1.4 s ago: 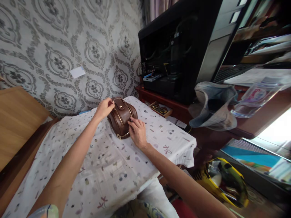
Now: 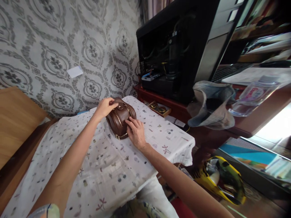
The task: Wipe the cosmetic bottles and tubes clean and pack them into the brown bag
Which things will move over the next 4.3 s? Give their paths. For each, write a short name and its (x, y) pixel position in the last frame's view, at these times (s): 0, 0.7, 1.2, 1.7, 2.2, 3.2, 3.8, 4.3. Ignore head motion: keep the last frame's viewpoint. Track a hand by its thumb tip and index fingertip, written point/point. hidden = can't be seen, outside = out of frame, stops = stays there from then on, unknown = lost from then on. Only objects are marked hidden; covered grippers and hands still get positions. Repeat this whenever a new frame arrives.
left hand: (118, 104)/(116, 105) (116, 109)/(114, 113) (123, 107)/(123, 103) (128, 104)/(126, 108) (121, 109)/(120, 105) (118, 114)/(118, 113) (127, 106)/(126, 108) (129, 112)/(128, 114)

